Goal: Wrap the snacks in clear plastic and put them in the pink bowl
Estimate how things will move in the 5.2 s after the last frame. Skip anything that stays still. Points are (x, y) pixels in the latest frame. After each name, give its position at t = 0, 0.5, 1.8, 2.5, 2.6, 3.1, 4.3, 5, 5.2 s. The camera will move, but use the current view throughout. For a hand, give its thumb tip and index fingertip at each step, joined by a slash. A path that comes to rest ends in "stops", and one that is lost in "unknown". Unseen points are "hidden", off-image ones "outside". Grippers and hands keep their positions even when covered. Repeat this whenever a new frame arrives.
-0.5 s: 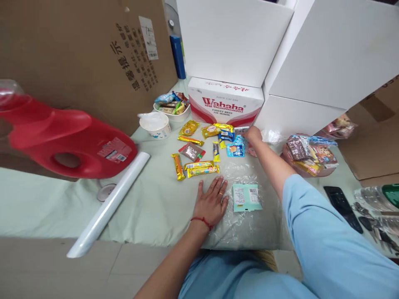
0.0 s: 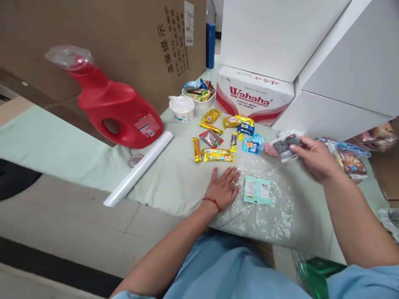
dark brown snack packet: (287, 146) (258, 191) (261, 188) stops
clear plastic wrap sheet: (256, 198) (256, 198) (260, 196) (255, 180) (256, 179) (256, 180) (257, 190) (266, 192) (266, 191)
left hand: (239, 186)/(241, 172) (238, 186)/(241, 172) (225, 217)/(238, 203) (226, 170)/(224, 167) (222, 168)/(220, 164) (252, 198)/(263, 191) (240, 183)/(235, 181) (263, 207)/(269, 190) (263, 207)/(269, 190)
right hand: (289, 144)/(285, 138) (254, 203)/(250, 187) (286, 228)/(278, 226) (284, 186)/(281, 187) (289, 181)/(286, 182) (259, 165)/(259, 160) (252, 209)/(247, 197) (283, 199)/(286, 195) (285, 195)/(286, 198)

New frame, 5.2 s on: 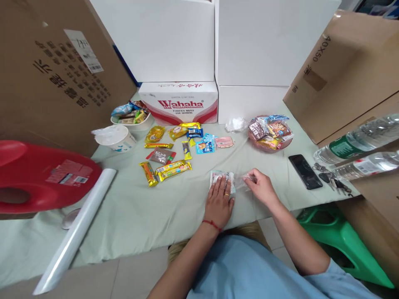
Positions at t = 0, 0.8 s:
clear plastic wrap sheet: (231, 182) (208, 183)
left hand: (232, 198)/(231, 181) (212, 206)/(217, 198)
right hand: (242, 178)/(245, 180) (205, 180)/(209, 176)

